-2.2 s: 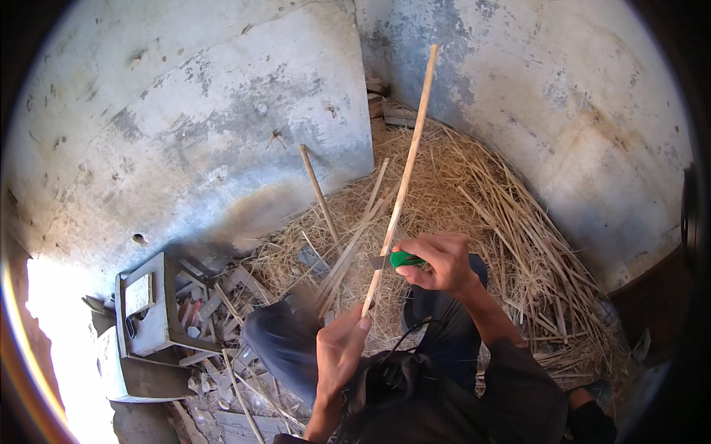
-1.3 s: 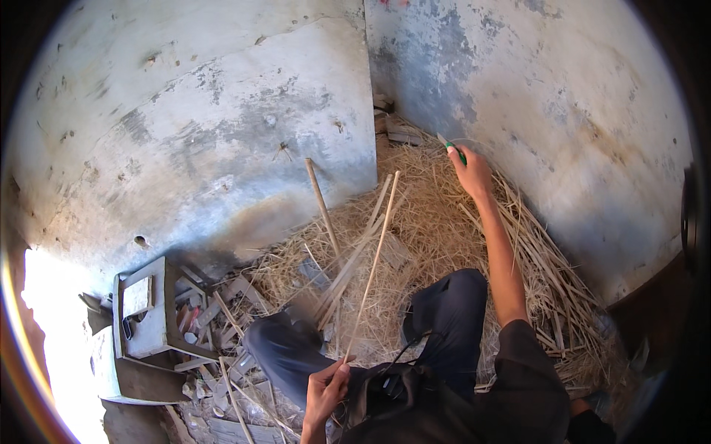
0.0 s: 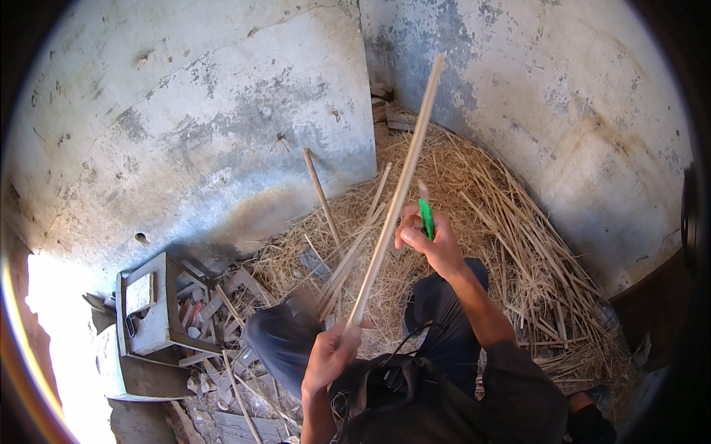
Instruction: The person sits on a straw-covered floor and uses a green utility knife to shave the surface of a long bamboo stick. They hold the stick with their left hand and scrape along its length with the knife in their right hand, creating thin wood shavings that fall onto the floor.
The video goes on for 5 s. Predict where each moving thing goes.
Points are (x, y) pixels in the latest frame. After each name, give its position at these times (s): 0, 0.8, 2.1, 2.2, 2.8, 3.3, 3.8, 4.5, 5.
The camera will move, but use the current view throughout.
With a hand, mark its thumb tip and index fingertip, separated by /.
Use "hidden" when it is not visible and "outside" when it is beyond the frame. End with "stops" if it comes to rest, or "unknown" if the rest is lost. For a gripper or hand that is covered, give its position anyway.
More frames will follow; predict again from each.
long bamboo stick: (397, 208) (379, 182) (383, 233) (390, 243) (367, 194) (380, 177) (381, 175) (369, 182) (386, 177)
green utility knife: (427, 215) (370, 292) (418, 197) (433, 171) (384, 270) (374, 300) (377, 297) (399, 285) (376, 300)
left hand: (357, 329)/(368, 326) (357, 314)/(356, 313) (353, 350)/(349, 353) (353, 358)/(348, 362) (339, 324)/(343, 310) (352, 322)/(357, 311) (353, 322)/(353, 307) (349, 324)/(347, 309) (359, 323)/(348, 308)
right hand: (404, 228)/(395, 224) (370, 301)/(367, 280) (412, 200)/(413, 190) (428, 174)/(430, 171) (377, 279)/(378, 264) (367, 309)/(373, 288) (372, 306)/(378, 285) (391, 291)/(396, 277) (370, 309)/(376, 290)

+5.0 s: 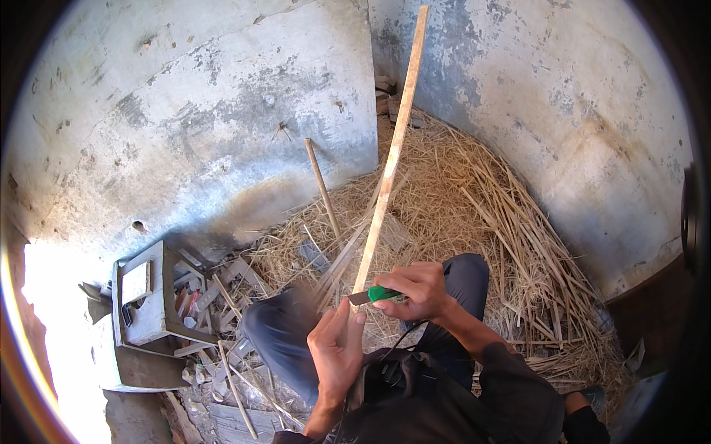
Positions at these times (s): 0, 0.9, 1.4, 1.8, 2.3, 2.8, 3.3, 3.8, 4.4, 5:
long bamboo stick: (391, 169) (394, 193) (395, 182) (409, 185) (404, 198) (380, 236) (369, 248) (337, 230) (391, 242) (386, 170)
green utility knife: (378, 293) (421, 231) (414, 244) (408, 254) (405, 258) (415, 202) (412, 148) (428, 181) (427, 212) (409, 252)
left hand: (360, 316)/(349, 300) (359, 331)/(353, 314) (366, 301)/(367, 286) (369, 309)/(368, 291) (361, 325)/(364, 308) (349, 345)/(353, 334) (340, 352)/(348, 344) (322, 329)/(316, 316) (356, 323)/(340, 307) (351, 305)/(349, 301)
right hand: (372, 302)/(378, 283) (411, 236)/(416, 222) (404, 253)/(407, 238) (400, 262)/(406, 246) (402, 262)/(412, 248) (411, 206)/(413, 197) (402, 154)/(405, 151) (418, 182)/(417, 175) (403, 225)/(390, 216) (406, 259)/(402, 247)

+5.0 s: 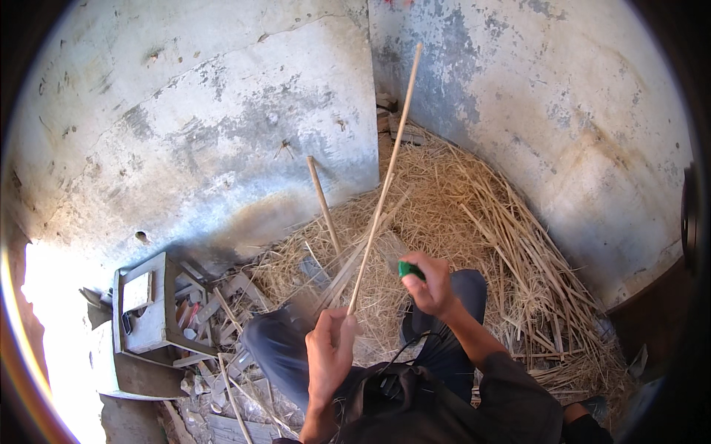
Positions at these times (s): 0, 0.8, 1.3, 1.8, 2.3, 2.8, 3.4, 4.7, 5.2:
long bamboo stick: (386, 189) (382, 183) (383, 192) (384, 184) (385, 189) (394, 226) (377, 184) (401, 247) (373, 204)
green utility knife: (408, 269) (372, 298) (414, 252) (373, 300) (376, 300) (420, 233) (372, 302) (436, 193) (373, 293)
left hand: (351, 320)/(349, 316) (354, 317)/(354, 314) (355, 326)/(351, 329) (360, 320)/(351, 319) (359, 325)/(358, 328) (355, 340)/(353, 343) (339, 321)/(347, 325) (358, 358)/(364, 367) (337, 326)/(352, 339)
right hand: (404, 275)/(400, 263) (373, 307)/(373, 287) (404, 259)/(407, 243) (371, 310)/(373, 289) (375, 307)/(377, 288) (415, 238)/(417, 231) (368, 311)/(369, 291) (431, 196)/(429, 194) (371, 300)/(375, 286)

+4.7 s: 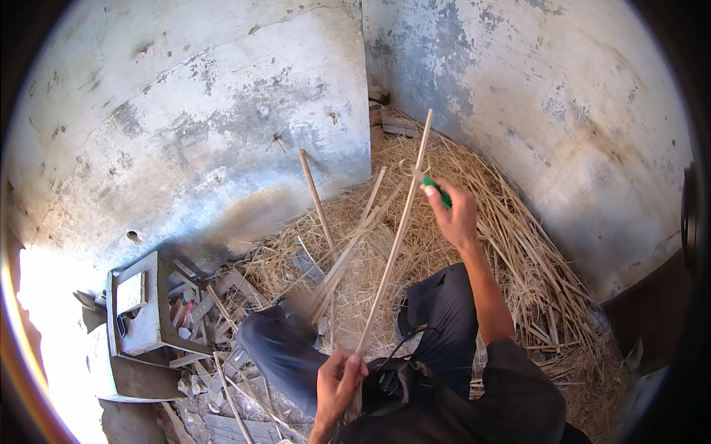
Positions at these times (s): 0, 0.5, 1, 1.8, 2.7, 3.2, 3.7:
long bamboo stick: (397, 242) (369, 198) (381, 180) (380, 185) (381, 204) (386, 189) (386, 191)
green utility knife: (432, 186) (369, 289) (371, 301) (375, 294) (377, 297) (376, 300) (373, 303)
left hand: (356, 355)/(362, 364) (334, 324)/(350, 336) (353, 322)/(345, 315) (356, 325)/(350, 320) (355, 330)/(339, 327) (361, 322)/(344, 320) (356, 328)/(343, 325)
right hand: (427, 189)/(425, 187) (368, 296)/(371, 282) (367, 310)/(370, 293) (374, 301)/(378, 283) (370, 307)/(375, 289) stops

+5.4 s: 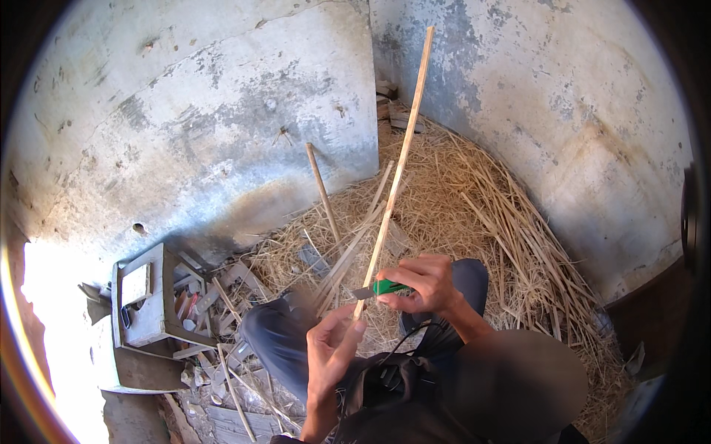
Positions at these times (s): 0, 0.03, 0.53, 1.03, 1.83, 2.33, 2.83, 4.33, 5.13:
long bamboo stick: (396, 183) (396, 183) (390, 193) (378, 219) (364, 264) (361, 229) (377, 205) (335, 173) (354, 200)
green utility knife: (383, 287) (383, 286) (390, 272) (398, 230) (438, 125) (402, 171) (412, 172) (357, 241) (383, 202)
left hand: (363, 324)/(360, 308) (363, 325)/(360, 308) (360, 330)/(358, 314) (353, 341)/(352, 327) (337, 370)/(342, 363) (328, 331)/(348, 334) (342, 310)/(359, 319) (336, 285)/(339, 276) (341, 314)/(342, 305)
right hand: (376, 299)/(384, 276) (376, 298)/(385, 275) (383, 282)/(389, 265) (392, 237)/(397, 224) (427, 128)/(433, 134) (385, 184)/(386, 188) (390, 178)/(378, 176) (351, 252)/(357, 234) (377, 209)/(380, 202)

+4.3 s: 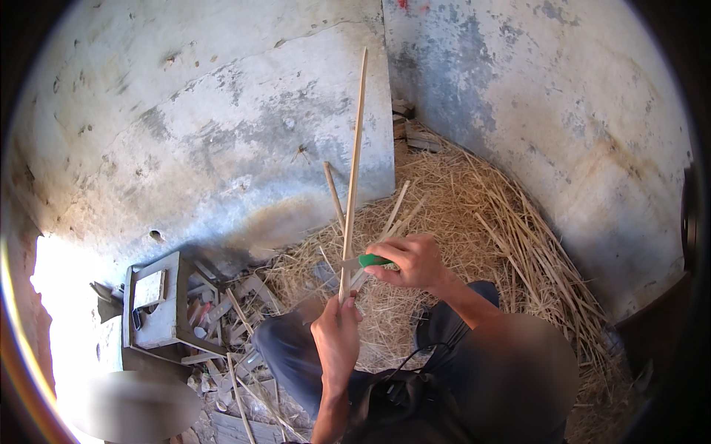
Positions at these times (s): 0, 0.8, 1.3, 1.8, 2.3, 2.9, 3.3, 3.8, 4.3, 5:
long bamboo stick: (351, 194) (369, 221) (360, 187) (359, 189) (361, 213) (378, 252) (355, 204) (360, 193) (362, 202) (376, 245)
green utility knife: (370, 261) (396, 224) (366, 280) (369, 271) (381, 246) (432, 187) (365, 283) (364, 288) (369, 277) (405, 216)
left hand: (348, 302)/(351, 293) (352, 330)/(353, 321) (347, 309)/(346, 294) (345, 313)/(343, 295) (342, 329)/(339, 315) (345, 361)/(340, 349) (341, 328)/(329, 317) (348, 313)/(337, 303) (348, 322)/(345, 314) (350, 358)/(350, 349)
right hand: (364, 271)/(370, 254) (390, 231)/(393, 224) (361, 289)/(367, 273) (366, 280)/(372, 263) (376, 255)/(382, 240) (428, 187)/(425, 194) (359, 293)/(367, 279) (360, 297)/(365, 281) (364, 287)/(371, 268) (398, 221)/(400, 212)

